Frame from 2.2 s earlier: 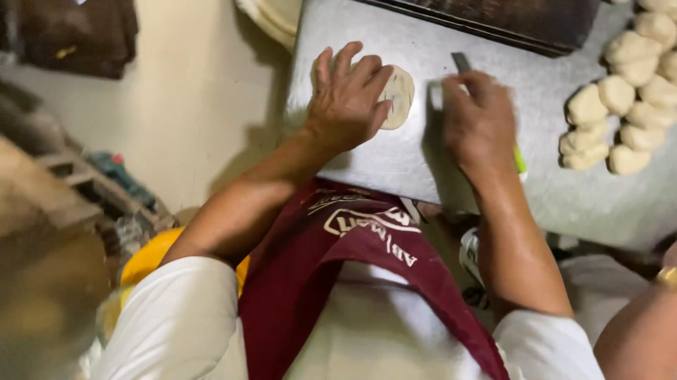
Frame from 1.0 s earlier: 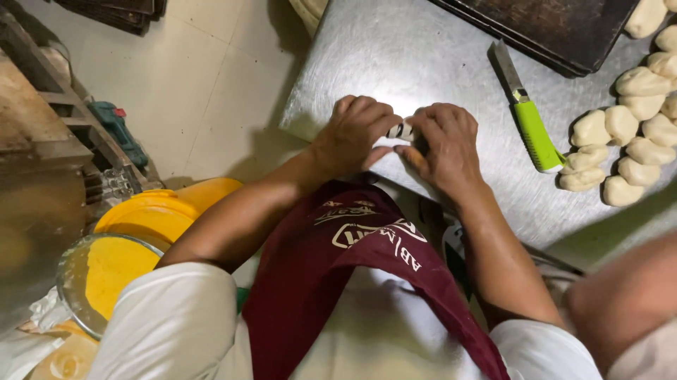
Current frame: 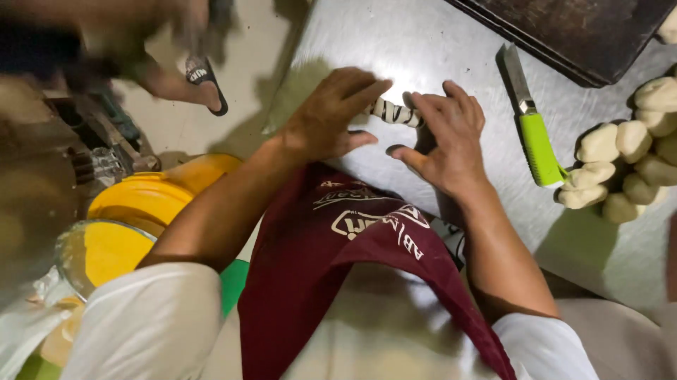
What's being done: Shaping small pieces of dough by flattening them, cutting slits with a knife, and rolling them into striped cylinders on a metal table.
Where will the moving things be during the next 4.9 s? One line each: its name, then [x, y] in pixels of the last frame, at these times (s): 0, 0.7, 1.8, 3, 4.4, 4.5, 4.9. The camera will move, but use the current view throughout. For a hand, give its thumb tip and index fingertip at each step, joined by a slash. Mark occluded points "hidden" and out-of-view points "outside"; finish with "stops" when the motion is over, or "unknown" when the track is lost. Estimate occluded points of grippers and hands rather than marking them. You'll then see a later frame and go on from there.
small piece of dough: [394, 112] outside outside hidden hidden hidden hidden
small piece of dough: hidden hidden hidden [604, 184] [462, 160] [431, 125] [391, 120]
left hand: [376, 137]/[386, 92] [354, 104]/[373, 72] [462, 22]/outside unknown
right hand: [387, 150]/[406, 99] outside outside [620, 197]/[627, 191] [469, 165]/[491, 148] [449, 131]/[460, 102] [375, 79]/[385, 60]

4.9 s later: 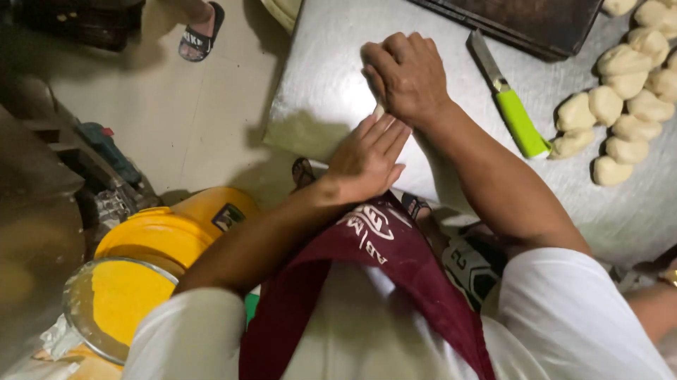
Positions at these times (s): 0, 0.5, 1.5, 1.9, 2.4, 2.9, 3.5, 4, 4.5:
green-handled utility knife: [508, 97] [503, 89] [393, 152] [398, 147] [406, 168] [453, 137] [501, 98] stops
small piece of dough: [380, 108] [397, 106] [404, 110] [405, 106] [406, 109] [404, 110] [393, 120] [394, 160] [403, 142]
left hand: [406, 164]/[412, 124] [414, 164]/[419, 96] [373, 136]/[387, 110] [382, 143]/[401, 107] [390, 144]/[406, 107] [399, 129]/[410, 92] [409, 141]/[404, 108] [388, 186]/[394, 150] [405, 150]/[398, 127]
right hand: [360, 69]/[367, 53] [506, 125]/[518, 85] [383, 186]/[405, 133] [387, 180]/[408, 132] [390, 200]/[413, 152] [448, 168]/[464, 120] [411, 102]/[409, 105] [389, 186]/[399, 147] [401, 151]/[410, 128]

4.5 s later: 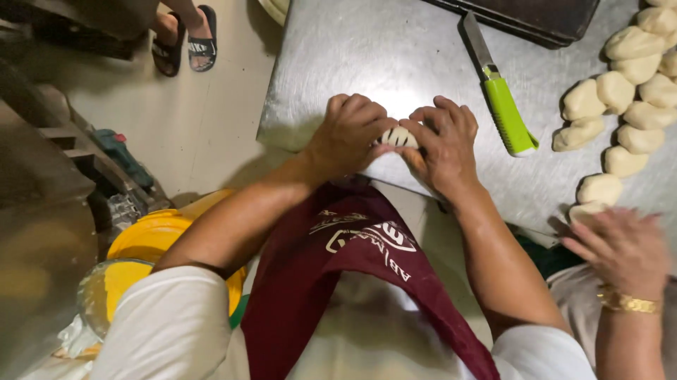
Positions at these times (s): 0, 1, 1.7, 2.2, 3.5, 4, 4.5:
green-handled utility knife: [497, 88] [497, 88] [497, 88] [497, 88] [497, 88] [497, 88] [430, 158]
small piece of dough: [397, 137] [411, 99] outside outside hidden hidden hidden
left hand: [396, 145]/[388, 121] [382, 86]/[389, 72] [380, 64]/[400, 25] [388, 61]/[403, 22] [360, 136]/[380, 119] [398, 165]/[386, 97] [373, 174]/[375, 100]
right hand: [393, 146]/[401, 122] [400, 103]/[412, 86] outside outside [401, 72]/[407, 67] [429, 48]/[428, 31] [426, 167]/[442, 107]

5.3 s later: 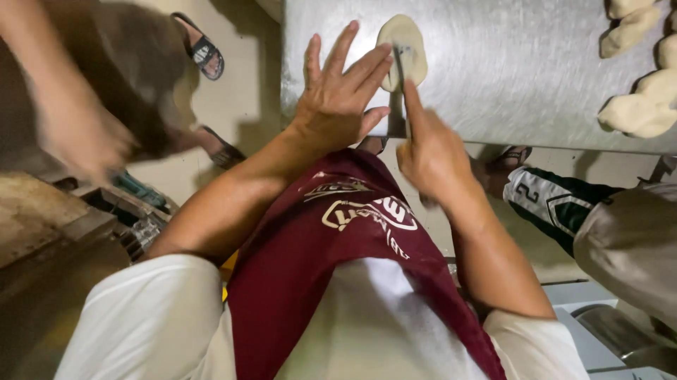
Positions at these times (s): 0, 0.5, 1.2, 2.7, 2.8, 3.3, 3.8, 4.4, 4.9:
green-handled utility knife: [407, 121] [427, 116] [471, 104] outside stops
small piece of dough: [401, 53] [409, 46] [406, 49] [413, 113] [408, 100] [408, 78] [394, 65] outside outside
left hand: [389, 109]/[390, 57] [410, 105]/[400, 49] [410, 93]/[409, 42] [401, 124]/[401, 95] [398, 105]/[398, 79] [394, 90]/[404, 59] [396, 87]/[384, 9] outside outside
right hand: [410, 144]/[412, 82] [427, 151]/[429, 90] [473, 139]/[473, 74] [416, 125]/[417, 93] [411, 108]/[415, 78] [408, 90]/[413, 61] [398, 95]/[396, 46] outside outside

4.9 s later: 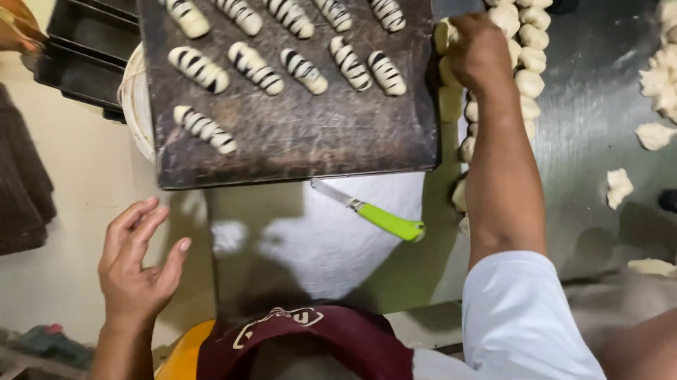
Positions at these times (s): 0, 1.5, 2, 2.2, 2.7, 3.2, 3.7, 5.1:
green-handled utility knife: [369, 211] [369, 211] [346, 282] [324, 291] [319, 291] [337, 311] [333, 279] [381, 237]
small piece of dough: [447, 37] [307, 246] [307, 264] [308, 252] [308, 247] [311, 250] [309, 247] [325, 294]
left hand: [183, 237]/[163, 210] [348, 301]/[330, 258] [293, 296]/[273, 260] [293, 284]/[292, 265] [304, 295]/[302, 249] [307, 288]/[305, 242] [319, 287]/[317, 240] [327, 304]/[313, 286]
right hand: [456, 41]/[451, 16] [327, 220]/[312, 203] [363, 325]/[353, 262] [336, 332]/[324, 282] [328, 335]/[321, 285] [340, 347]/[334, 293] [341, 323]/[336, 276] [327, 302]/[324, 274]

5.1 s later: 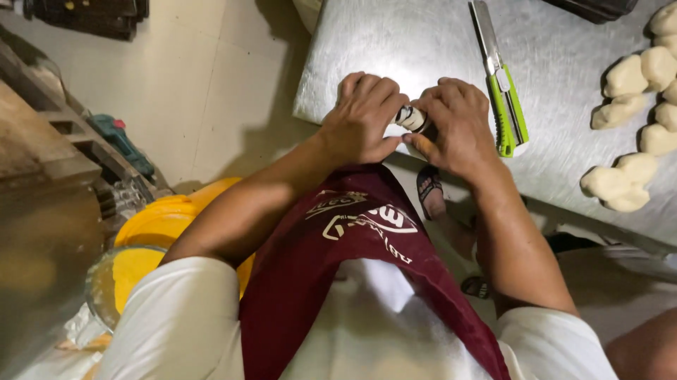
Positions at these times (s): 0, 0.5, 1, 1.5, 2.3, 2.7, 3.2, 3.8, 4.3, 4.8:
green-handled utility knife: [500, 80] [500, 80] [500, 80] [500, 80] [500, 80] [500, 80] [500, 80] [500, 80] [499, 72] [439, 161]
small piece of dough: [410, 117] [411, 79] [411, 79] [415, 67] outside outside outside hidden hidden hidden
small piece of dough: hidden hidden hidden hidden hidden outside [467, 50] [390, 49] [418, 49] [418, 38]
left hand: [406, 131]/[403, 102] [408, 92]/[411, 63] [399, 76]/[412, 61] [395, 67]/[403, 46] outside outside [408, 57]/[416, 37] [419, 128]/[424, 80] [428, 115]/[435, 40] [388, 81]/[410, 31]
right hand: [404, 134]/[415, 101] [404, 90]/[420, 69] [408, 92]/[419, 68] [410, 86]/[429, 56] outside outside [492, 32]/outside [373, 0]/outside [499, 106]/[514, 57] [428, 149]/[436, 134]

